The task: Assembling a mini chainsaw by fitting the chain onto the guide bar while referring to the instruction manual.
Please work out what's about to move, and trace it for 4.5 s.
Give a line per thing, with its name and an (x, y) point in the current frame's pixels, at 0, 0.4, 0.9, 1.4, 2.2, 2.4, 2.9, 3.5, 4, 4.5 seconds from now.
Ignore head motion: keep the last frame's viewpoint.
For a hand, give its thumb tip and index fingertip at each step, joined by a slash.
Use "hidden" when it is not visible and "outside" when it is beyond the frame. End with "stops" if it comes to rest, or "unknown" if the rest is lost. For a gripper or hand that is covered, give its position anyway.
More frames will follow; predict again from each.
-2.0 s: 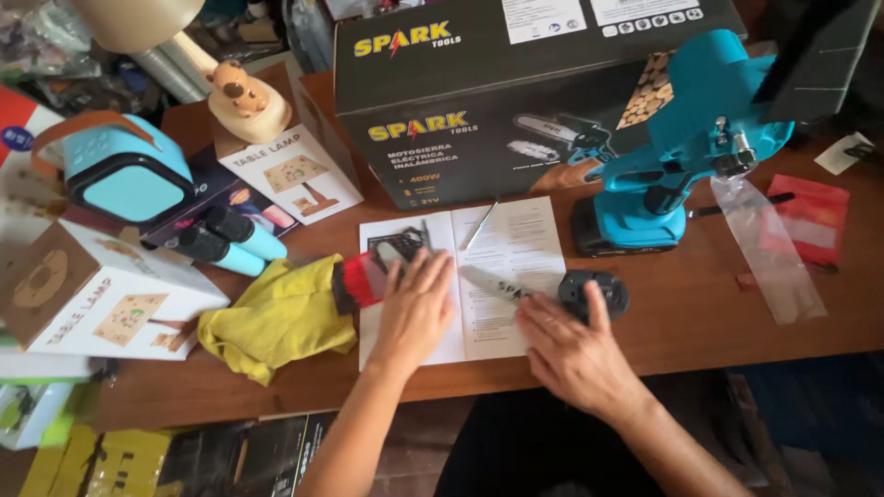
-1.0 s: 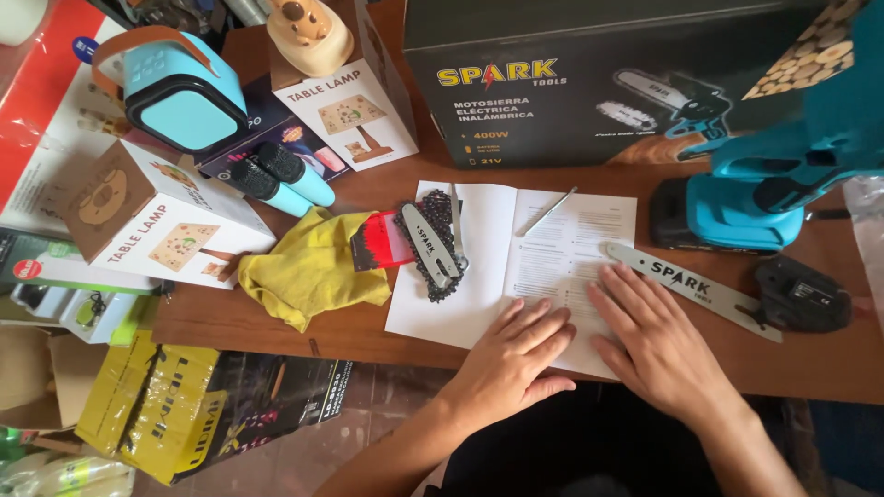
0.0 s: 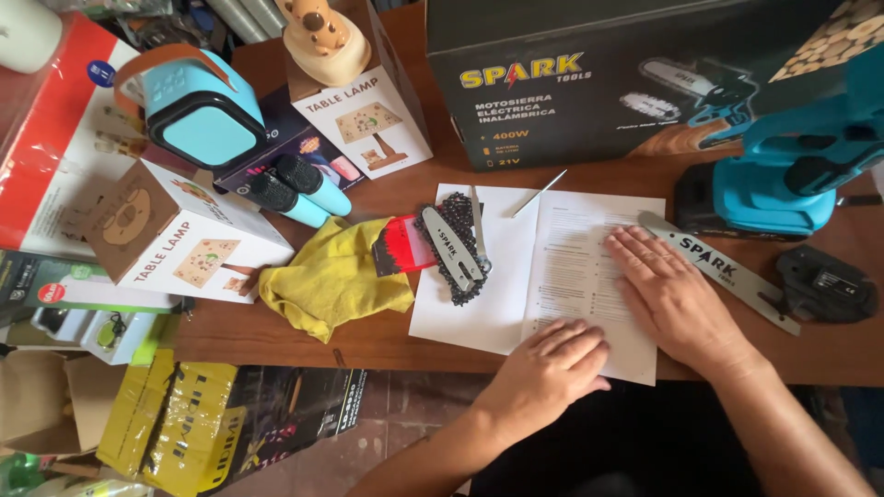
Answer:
white instruction manual: (533, 279) (529, 274) (541, 290) (541, 300) (527, 280) (526, 282) (529, 286) stops
left hand: (611, 384)/(604, 351) (590, 366)/(605, 350) (551, 328)/(537, 332) (475, 320)/(476, 322) (428, 323)/(410, 301) (426, 321)/(407, 299) (440, 316)/(403, 294) (491, 358)/(422, 329) (516, 360)/(479, 323) (532, 376)/(491, 322)
right hand: (622, 283)/(609, 241) (615, 281)/(632, 220) (677, 263)/(685, 211) (658, 272)/(683, 215) (631, 300)/(664, 227) (630, 302)/(661, 227) (630, 298)/(656, 235) (640, 294)/(650, 249) (651, 290)/(652, 253) (650, 292)/(649, 257)

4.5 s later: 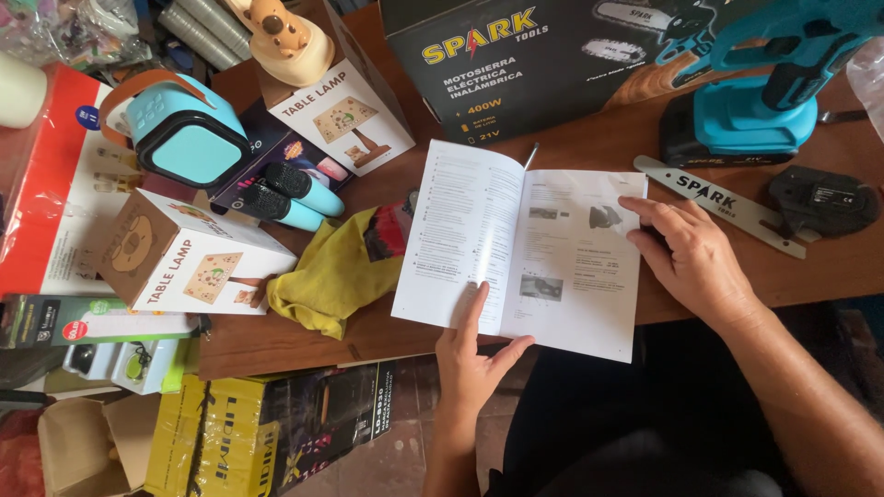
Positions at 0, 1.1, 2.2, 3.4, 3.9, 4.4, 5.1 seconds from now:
left hand: (532, 335)/(482, 288) (540, 343)/(478, 287) (500, 322)/(474, 288) (456, 312)/(427, 284) (460, 312)/(416, 284) (531, 329)/(519, 304) (552, 329)/(535, 277)
right hand: (633, 237)/(626, 202) (633, 235)/(627, 200) (532, 367)/(498, 308) (598, 377)/(588, 308) (611, 339)/(598, 286) (605, 344)/(590, 292) (568, 334)/(554, 267)

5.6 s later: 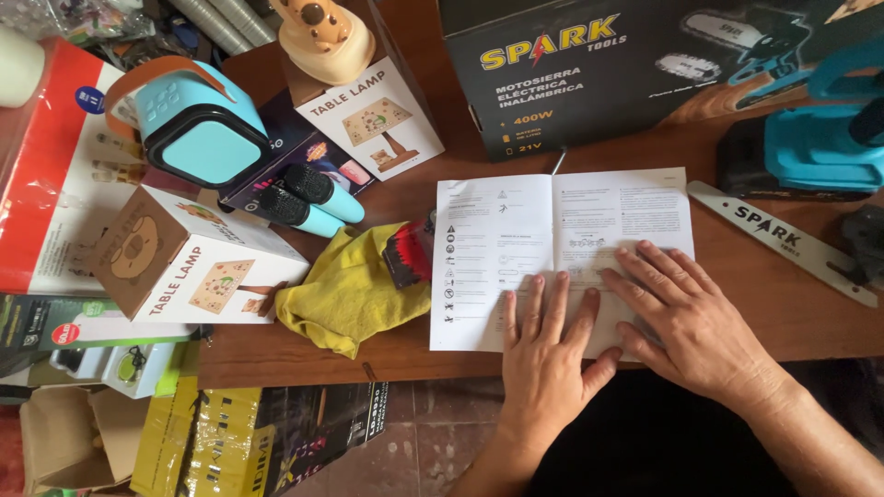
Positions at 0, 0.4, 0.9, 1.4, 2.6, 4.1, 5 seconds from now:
left hand: (619, 348)/(596, 293) (624, 339)/(597, 285) (621, 341)/(599, 285) (623, 343)/(598, 286) (623, 343)/(599, 287) (632, 342)/(604, 286) (681, 340)/(666, 278)
right hand: (621, 334)/(607, 274) (622, 314)/(615, 264) (608, 286)/(605, 246) (613, 286)/(606, 246) (615, 286)/(607, 247) (675, 316)/(657, 272) (678, 318)/(661, 262)

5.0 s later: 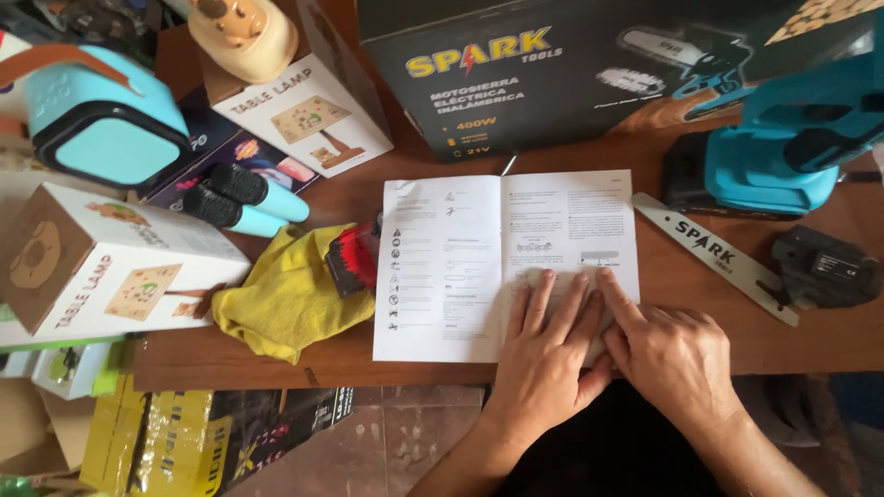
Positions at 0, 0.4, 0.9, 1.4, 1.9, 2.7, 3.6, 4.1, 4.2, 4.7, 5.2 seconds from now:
long grey SPARK guide bar: (716, 253) (716, 253) (716, 253) (683, 230) (684, 255) (653, 261) (570, 307) (568, 308) (569, 309) (566, 311) (573, 305)
black saw chain loop: hidden hidden hidden hidden hidden (379, 280) hidden hidden hidden (341, 218) (422, 328)
left hand: (613, 356)/(603, 293) (601, 375)/(586, 356) (408, 282)/(364, 258) (402, 302)/(355, 260) (460, 303)/(433, 273) (477, 356)/(486, 352) (342, 237)/(351, 216) (408, 199)/(400, 177) (408, 201)/(405, 190) (331, 187)/(319, 188) (420, 360)/(389, 331)
right hand: (617, 328)/(603, 272) (672, 321)/(653, 294) (595, 340)/(582, 295) (667, 295)/(689, 257) (702, 300)/(719, 234) (668, 294)/(664, 259) (600, 325)/(588, 292) (598, 321)/(587, 290) (600, 320)/(588, 291) (598, 328)/(588, 295) (604, 365)/(604, 264)

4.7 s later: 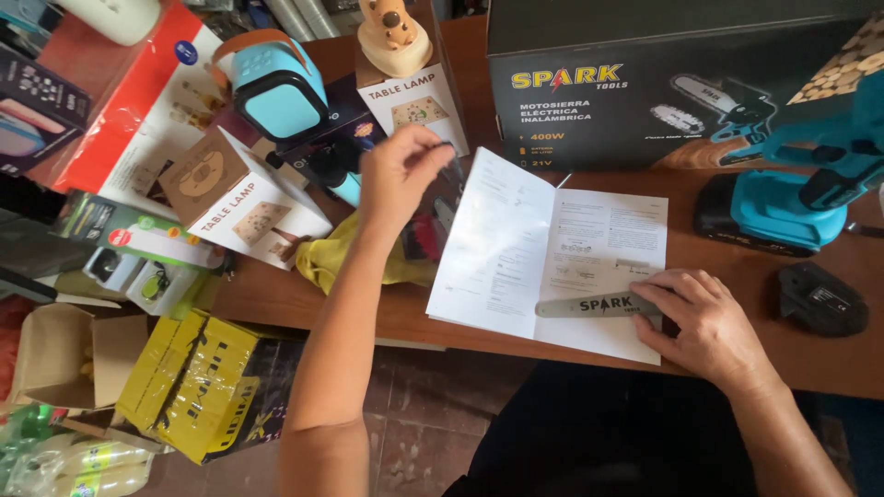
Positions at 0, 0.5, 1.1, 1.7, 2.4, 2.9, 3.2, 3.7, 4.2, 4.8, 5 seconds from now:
black saw chain loop: (449, 179) (559, 188) (648, 293) (649, 301) (606, 328) (601, 323) (605, 322) (606, 323) (610, 339) (622, 327) (623, 313)
left hand: (451, 151)/(441, 151) (581, 168)/(563, 154) (626, 242)/(606, 231) (600, 253)/(584, 246) (544, 306)/(539, 305) (526, 301)/(520, 298) (527, 300)/(519, 298) (526, 300)/(519, 298) (518, 326)/(533, 308) (526, 320)/(535, 321) (535, 313)/(535, 313)
right hand: (638, 317)/(632, 285) (648, 314)/(658, 234) (712, 321)/(702, 307) (718, 318)/(707, 308) (684, 341)/(682, 328) (688, 333)/(691, 322) (688, 329)/(694, 321) (689, 330)/(690, 316) (730, 368)/(708, 349) (753, 345)/(711, 329) (745, 340)/(711, 323)

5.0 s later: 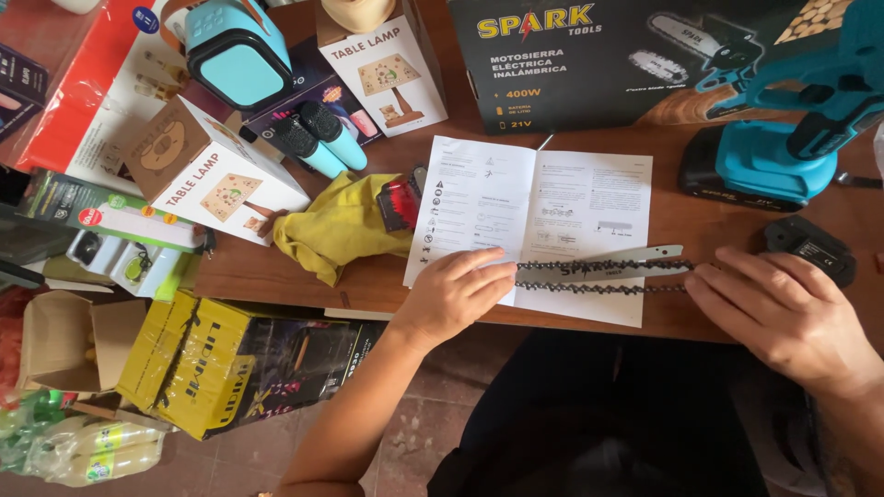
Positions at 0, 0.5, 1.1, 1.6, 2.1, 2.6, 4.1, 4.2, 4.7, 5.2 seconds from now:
black saw chain loop: (601, 276) (604, 266) (606, 265) (607, 265) (606, 262) stops
right hand: (727, 300)/(691, 283) (705, 271)/(688, 271) (721, 267)/(689, 265) (720, 265)/(690, 265) (726, 264)/(690, 258) (723, 271)/(692, 265) (631, 299)/(613, 275) (601, 295)/(585, 275) (592, 289)/(575, 275) (590, 289)/(574, 276)

